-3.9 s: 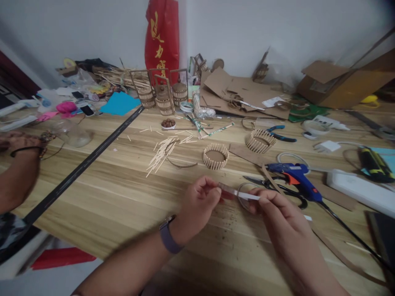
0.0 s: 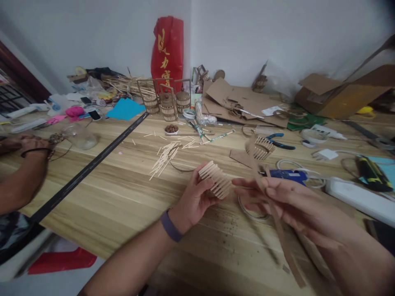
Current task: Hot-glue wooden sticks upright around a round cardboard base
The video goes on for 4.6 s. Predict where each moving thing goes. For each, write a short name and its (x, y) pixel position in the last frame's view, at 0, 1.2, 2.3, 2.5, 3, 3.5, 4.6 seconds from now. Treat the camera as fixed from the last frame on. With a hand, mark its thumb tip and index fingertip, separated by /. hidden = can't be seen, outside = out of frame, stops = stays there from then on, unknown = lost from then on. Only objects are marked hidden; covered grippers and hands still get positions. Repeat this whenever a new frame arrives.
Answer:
round cardboard base with upright sticks: (215, 180) (220, 179) (221, 181) (222, 182) (226, 187) (230, 192) (232, 191)
adhesive-backed cardboard strip: (272, 207) (249, 220) (252, 225) (252, 226) (256, 226) (244, 217) (236, 209)
left hand: (217, 180)/(209, 165) (220, 188)/(211, 164) (218, 181)/(212, 165) (216, 180)/(213, 165) (217, 179)/(217, 168) (218, 180)/(222, 172) (217, 177)/(230, 181)
right hand: (264, 188)/(249, 187) (245, 220)/(251, 233) (244, 220)/(253, 236) (243, 221)/(253, 236) (237, 220)/(248, 232) (237, 217)/(249, 230) (244, 208)/(248, 219)

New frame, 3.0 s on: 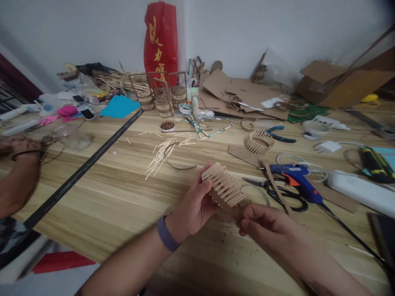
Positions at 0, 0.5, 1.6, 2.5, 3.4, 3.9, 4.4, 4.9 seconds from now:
round cardboard base with upright sticks: (223, 187) (227, 191) (229, 190) (231, 185) (231, 185) (209, 167) (197, 158) (216, 179)
adhesive-backed cardboard strip: (254, 228) (242, 218) (233, 209) (255, 198) (237, 194) (213, 172) (198, 163) (238, 196)
left hand: (212, 178)/(214, 166) (213, 180)/(219, 170) (212, 176)/(227, 179) (216, 187)/(235, 184) (222, 186)/(233, 180) (202, 168)/(212, 167) (180, 159)/(203, 158) (194, 174)/(216, 168)
right hand: (234, 221)/(246, 233) (235, 217)/(248, 230) (242, 208)/(247, 219) (255, 213)/(263, 208) unknown

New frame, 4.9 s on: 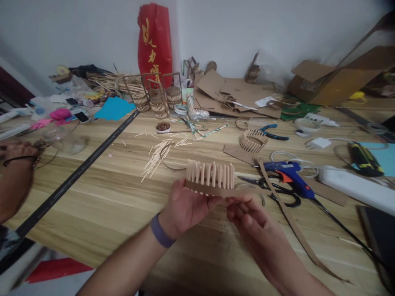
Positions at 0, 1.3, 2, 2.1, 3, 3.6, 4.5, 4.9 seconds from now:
round cardboard base with upright sticks: (210, 178) (208, 180) (217, 195) (220, 198) (229, 208) (231, 189) (231, 185) (227, 188)
adhesive-backed cardboard strip: (231, 194) (272, 226) (253, 212) (253, 213) (265, 209) (269, 199) (279, 205) (285, 216)
left hand: (188, 174)/(210, 167) (186, 175)/(209, 169) (186, 184)/(232, 188) (186, 188)/(234, 193) (196, 198)/(226, 202) (205, 176)/(207, 179) (224, 198)/(217, 179) (240, 215)/(223, 181)
right hand: (240, 215)/(231, 201) (279, 235)/(277, 235) (260, 208)/(257, 208) (259, 208)/(256, 209) (254, 208)/(251, 210) (253, 198)/(254, 202) (250, 200)/(252, 207) (243, 206)/(245, 213)

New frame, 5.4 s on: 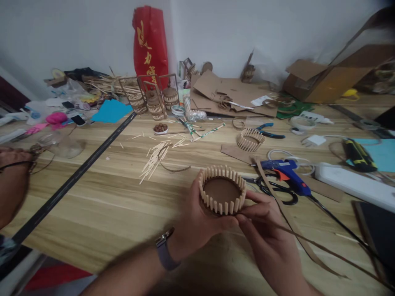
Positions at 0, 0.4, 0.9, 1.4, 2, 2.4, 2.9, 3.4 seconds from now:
round cardboard base with upright sticks: (222, 192) (227, 190) (236, 190) (226, 192) (219, 191) (216, 189) (200, 175) (198, 172)
adhesive-backed cardboard strip: (281, 229) (284, 219) (294, 213) (284, 229) (270, 240) (266, 235) (266, 207) (268, 201)
left hand: (239, 221)/(209, 171) (235, 219)/(220, 177) (226, 210)/(214, 170) (235, 231)/(205, 168) (237, 222)/(200, 168) (232, 221)/(197, 168) (214, 198)/(193, 163) (211, 191)/(190, 162)
right hand: (238, 212)/(239, 217) (245, 209)/(246, 216) (257, 206)/(258, 213) (241, 214)/(242, 219) (241, 224)/(234, 217) (236, 228)/(231, 212) (242, 219)/(256, 196) (299, 219)/(310, 217)

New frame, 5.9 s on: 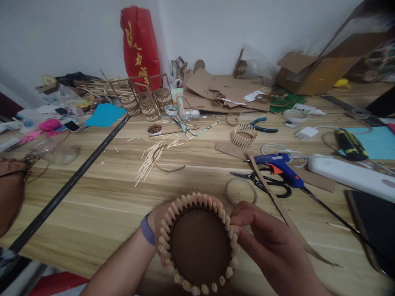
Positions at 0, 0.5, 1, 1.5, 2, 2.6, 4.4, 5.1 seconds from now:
round cardboard base with upright sticks: (199, 243) (202, 253) (208, 202) (221, 200) (218, 202) (232, 215) (230, 206) (201, 178)
right hand: (227, 223)/(231, 238) (227, 231)/(233, 242) (233, 203)/(223, 198) (218, 234)/(219, 183) (241, 207)/(215, 183) (247, 192)/(222, 188) unknown

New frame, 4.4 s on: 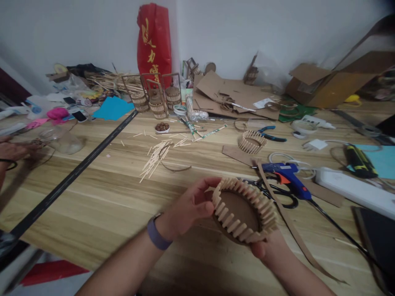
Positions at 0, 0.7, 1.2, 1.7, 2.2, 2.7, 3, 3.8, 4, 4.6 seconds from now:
round cardboard base with upright sticks: (244, 211) (209, 180) (208, 172) (210, 170) (210, 170) (210, 170) (210, 170) (210, 175) (210, 176) (205, 164)
long brown cardboard strip: (291, 226) (291, 226) (265, 179) (267, 190) (247, 188) (218, 151) (230, 175) (216, 190) (216, 189) (226, 166)
left hand: (217, 210)/(222, 180) (215, 199)/(204, 173) (206, 184)/(203, 170) (202, 180)/(203, 168) (205, 178)/(204, 182) (187, 153)/(183, 156) (187, 177)/(190, 174) (205, 187)/(207, 187) (206, 186)/(206, 187) (202, 174)/(202, 171)

